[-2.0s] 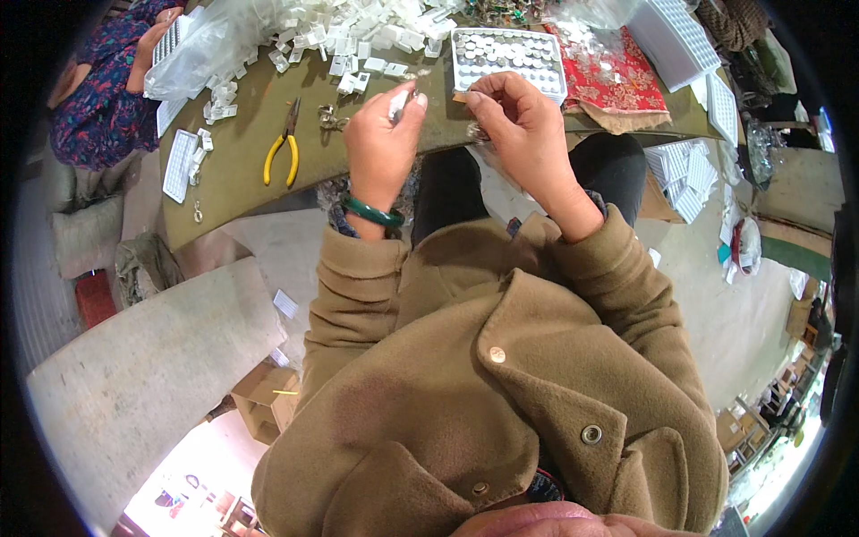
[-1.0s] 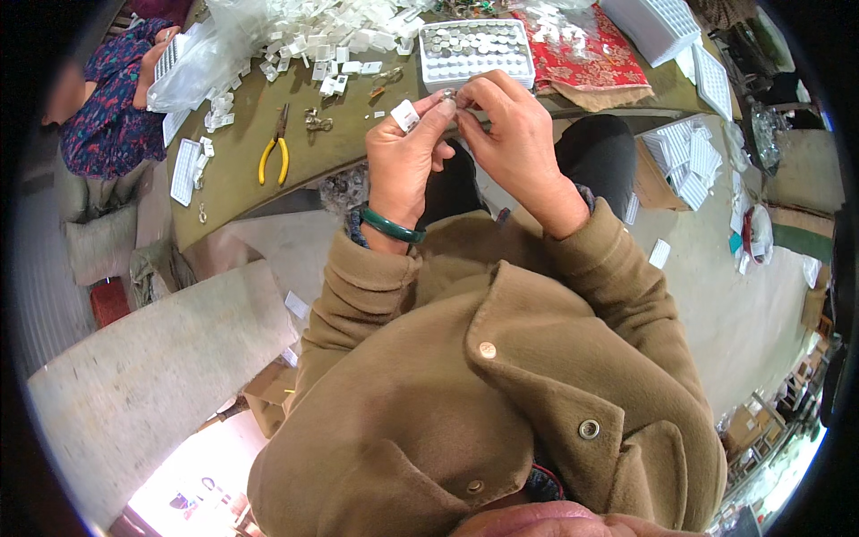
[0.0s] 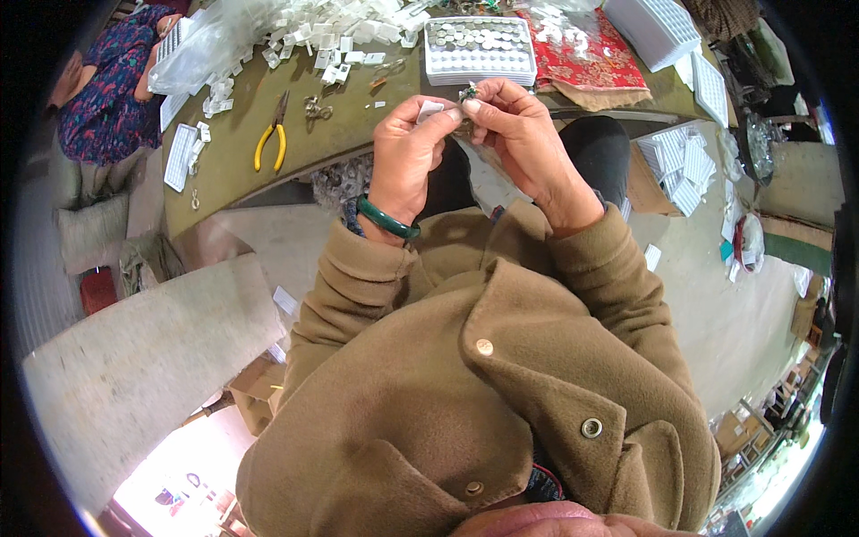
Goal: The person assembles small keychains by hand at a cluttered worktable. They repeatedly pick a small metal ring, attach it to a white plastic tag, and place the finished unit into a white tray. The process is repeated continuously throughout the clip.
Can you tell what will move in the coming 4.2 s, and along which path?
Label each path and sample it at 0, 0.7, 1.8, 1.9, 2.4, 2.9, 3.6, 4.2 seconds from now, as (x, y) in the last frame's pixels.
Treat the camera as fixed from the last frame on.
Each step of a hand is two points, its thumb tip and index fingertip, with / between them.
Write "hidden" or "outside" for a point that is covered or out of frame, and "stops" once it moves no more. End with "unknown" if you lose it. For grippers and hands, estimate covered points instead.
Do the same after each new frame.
white hinged plastic case: (431, 111) (423, 102) (450, 84) (450, 83) (465, 87) (442, 91) (427, 93) (478, 115)
metal keychain clasp with wired circuit board: (467, 124) (467, 147) (458, 147) (460, 147) (454, 137) (447, 127) (461, 117) hidden
left hand: (453, 114)/(454, 110) (413, 81)/(441, 82) (441, 102)/(444, 74) (438, 99)/(440, 74) (450, 112)/(452, 90) (435, 103)/(448, 97) (415, 101)/(437, 92) (482, 124)/(492, 119)
right hand: (471, 104)/(473, 98) (460, 112)/(457, 109) (460, 105)/(459, 107) (460, 108)/(461, 111) (468, 110)/(467, 113) (477, 113)/(478, 93) (461, 120)/(467, 111) (540, 43)/(544, 37)

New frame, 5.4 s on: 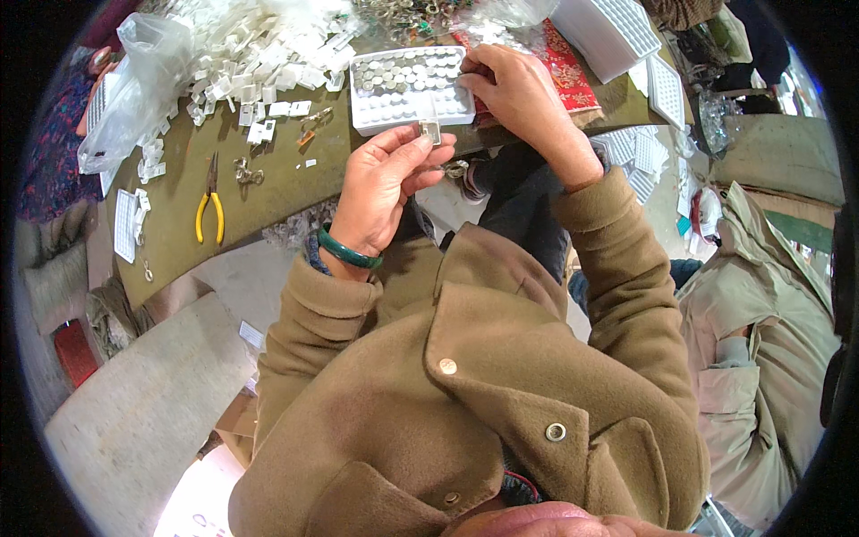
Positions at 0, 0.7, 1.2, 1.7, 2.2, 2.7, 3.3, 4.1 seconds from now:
white hinged plastic case: (429, 130) (418, 140) (417, 138) (415, 130) (416, 141) (423, 147) (446, 179) (470, 188)
metal keychain clasp with wired circuit board: (454, 169) (430, 174) (433, 179) (440, 170) hidden hidden (448, 227) (478, 213)
left hand: (420, 139)/(433, 127) (414, 153)/(420, 135) (410, 137)/(425, 138) (409, 141)/(424, 132) (417, 151)/(424, 134) (413, 158)/(432, 146) (423, 180)/(444, 179) (460, 178)/(470, 192)
right hand: (465, 75)/(472, 64) (434, 145)/(436, 134) (455, 79)/(452, 71) (449, 109)/(447, 96) (438, 148)/(428, 140) (428, 137)/(431, 141) (446, 155)/(421, 155) (473, 203)/(464, 172)

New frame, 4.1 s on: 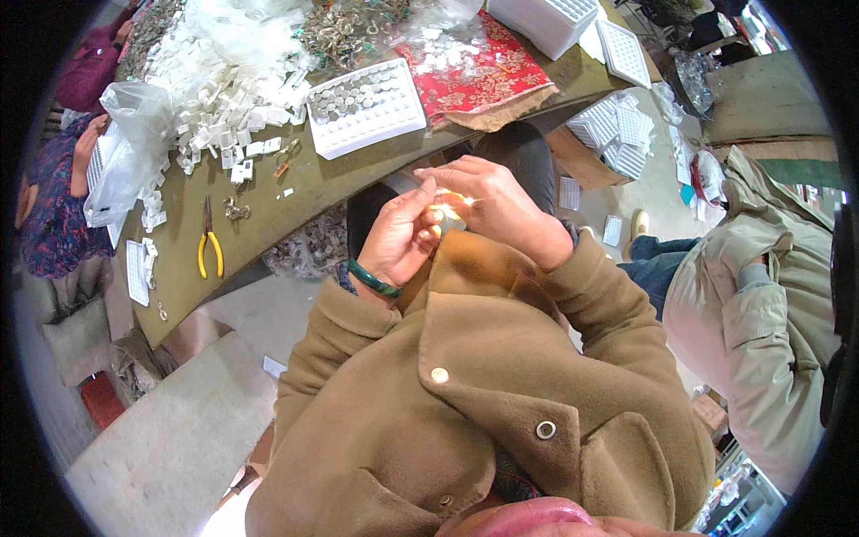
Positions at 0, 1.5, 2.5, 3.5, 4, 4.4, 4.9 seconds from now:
white hinged plastic case: (432, 188) (417, 165) (389, 172) (233, 182) (225, 181) stops
metal keychain clasp with wired circuit board: (444, 211) (413, 215) (383, 229) (258, 220) (216, 218) stops
metal keychain clasp with wired circuit board: (287, 154) (287, 154) (287, 154) (296, 178) (300, 190) (314, 224) (329, 221)
left hand: (425, 182)/(437, 193) (396, 168)/(425, 158) (376, 169)/(395, 170) (236, 197)/(226, 183) (279, 196)/(278, 168) (286, 194)/(296, 196) (307, 191)/(312, 190)
right hand: (442, 203)/(426, 175) (458, 123)/(449, 122) (404, 165)/(399, 163) (299, 177)/(282, 171) (273, 179)/(263, 170) (301, 171)/(292, 161) (343, 144)/(342, 137)

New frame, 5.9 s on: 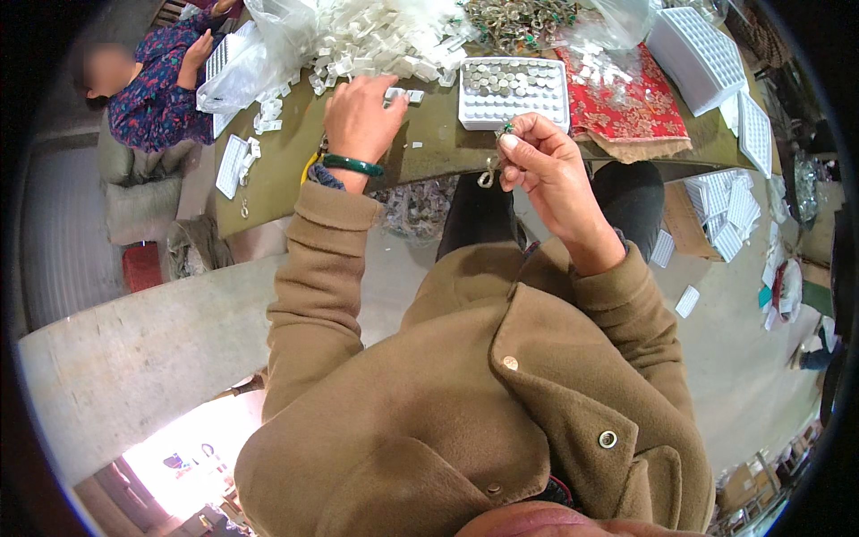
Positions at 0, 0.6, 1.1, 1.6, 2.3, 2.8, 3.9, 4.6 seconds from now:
metal keychain clasp with wired circuit board: (490, 169) (489, 177) (496, 196) (499, 207) (511, 206) (513, 195) (543, 200) (519, 171)
white hinged plastic case: (411, 95) (410, 74) (474, 124) (480, 141) (478, 137) (457, 139) (511, 162) (493, 131)
left hand: (398, 93)/(396, 77) (411, 92)/(412, 77) (466, 148)/(472, 125) (468, 156)/(471, 128) (478, 152)/(481, 143) (449, 143)/(463, 137) (509, 172)/(520, 166) (484, 140)/(498, 136)
right hand: (509, 137)/(510, 135) (499, 144)/(502, 145) (497, 153)/(490, 150) (492, 162)/(489, 164) (493, 168)/(491, 157) (496, 166)/(498, 159) (545, 95)/(543, 87) (534, 97)/(528, 87)

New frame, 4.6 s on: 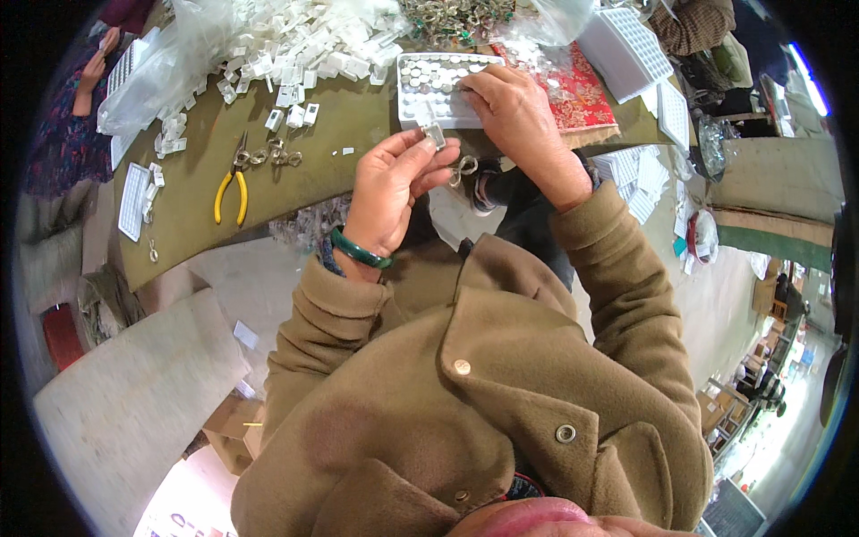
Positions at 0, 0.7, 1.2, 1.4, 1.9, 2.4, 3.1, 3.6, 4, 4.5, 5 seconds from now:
metal keychain clasp with wired circuit board: (462, 169) (452, 177) (461, 172) (462, 179) (471, 185) hidden hidden (494, 208) (509, 194) (510, 212) (496, 223)
white hinged plastic case: (432, 130) (440, 137) (432, 133) (434, 132) (452, 136) (467, 147) (481, 153) (493, 167) (497, 163) (527, 189) (522, 172)
left hand: (425, 141)/(436, 135) (430, 149)/(438, 137) (424, 135)/(436, 137) (425, 135)/(437, 139) (443, 150)/(453, 141) (457, 166)/(457, 141) (460, 166)/(475, 159) (463, 164)/(477, 159) (464, 154)/(484, 164) (513, 186)/(523, 191) (508, 167)/(522, 177)
right hand: (473, 93)/(467, 83) (455, 147)/(454, 140) (482, 81)/(478, 68) (478, 87)/(473, 78) (470, 142)/(473, 133) (478, 153)/(486, 141) (475, 146)/(455, 154) (492, 149)/(469, 149) (489, 186)/(483, 144) (550, 141)/(545, 125) (549, 111)/(553, 105)

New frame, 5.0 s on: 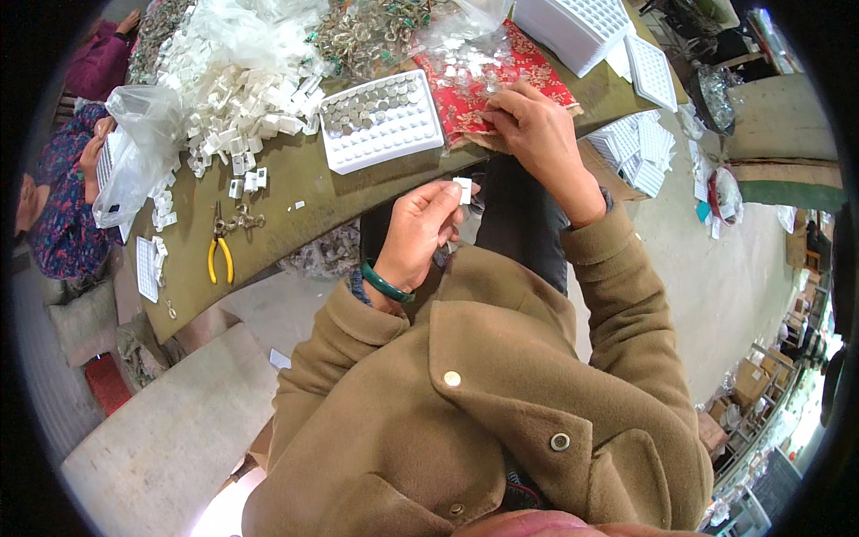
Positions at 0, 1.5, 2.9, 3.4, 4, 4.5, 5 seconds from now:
metal keychain clasp with wired circuit board: (444, 250) (409, 250) hidden (234, 227) hidden hidden hidden
white hinged plastic case: (462, 191) (416, 179) (242, 203) stops
metal keychain clasp with wired circuit board: hidden hidden hidden (357, 45) (319, 202) (344, 209) (364, 190)
left hand: (454, 185)/(476, 190) (398, 174)/(414, 182) (253, 198)/(240, 184) (285, 172)/(284, 151) (277, 172)/(289, 169) (316, 184)/(328, 184) (356, 196)/(353, 192)
right hand: (493, 110)/(497, 101) (436, 174)/(434, 167) (355, 57)/(365, 52) (337, 49)/(344, 42) (296, 134)/(295, 126) (349, 156)/(341, 141) (362, 180)/(363, 170)

